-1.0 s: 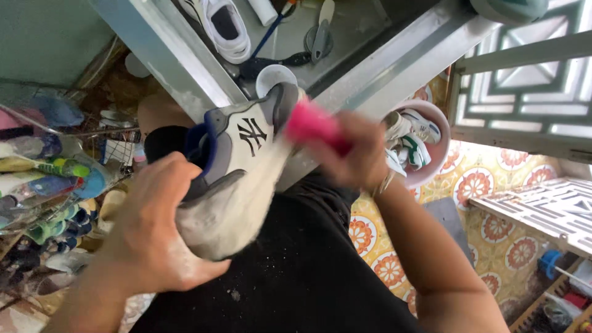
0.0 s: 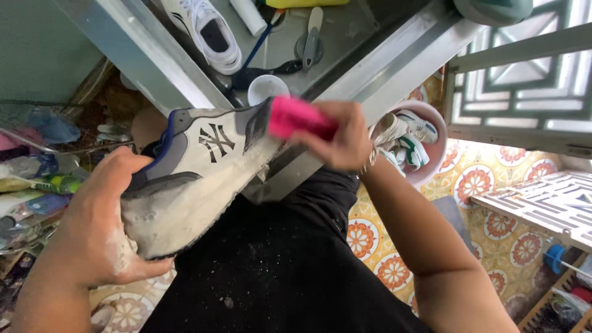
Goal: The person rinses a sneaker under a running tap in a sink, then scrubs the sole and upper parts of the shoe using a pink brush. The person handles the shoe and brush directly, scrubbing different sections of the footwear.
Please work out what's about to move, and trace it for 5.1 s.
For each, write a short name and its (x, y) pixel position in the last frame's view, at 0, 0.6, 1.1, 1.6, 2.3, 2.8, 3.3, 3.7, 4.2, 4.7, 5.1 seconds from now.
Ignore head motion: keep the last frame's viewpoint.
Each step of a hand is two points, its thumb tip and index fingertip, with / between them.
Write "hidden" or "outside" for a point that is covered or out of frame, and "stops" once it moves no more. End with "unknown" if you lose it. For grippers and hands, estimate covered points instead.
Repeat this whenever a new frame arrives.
white and gray sneaker with NY logo: (208, 174) (208, 177) (214, 169) (217, 169) (238, 166) (248, 165) (248, 168) (249, 167) (249, 165) (249, 163) (232, 169)
pink scrub brush: (302, 120) (294, 134) (328, 93) (306, 136) (322, 117) (315, 137) (302, 160) (330, 122) (311, 154) (294, 175) (322, 116)
left hand: (173, 251)/(149, 157) (169, 249)/(147, 157) (167, 251)/(151, 158) (175, 247)/(159, 161) (218, 253)/(196, 161) (231, 250)/(212, 160) (230, 250)/(211, 162) (240, 251)/(219, 163) (244, 248)/(216, 166) (235, 248)/(212, 162) (198, 252)/(185, 160)
right hand: (302, 130)/(317, 105) (297, 137)/(314, 114) (319, 107)/(331, 98) (307, 139)/(314, 119) (310, 141)/(342, 121) (309, 153)/(328, 130) (303, 169)/(309, 146) (315, 146)/(331, 130) (296, 182)/(294, 162) (296, 185)/(297, 158) (315, 137)/(327, 117)

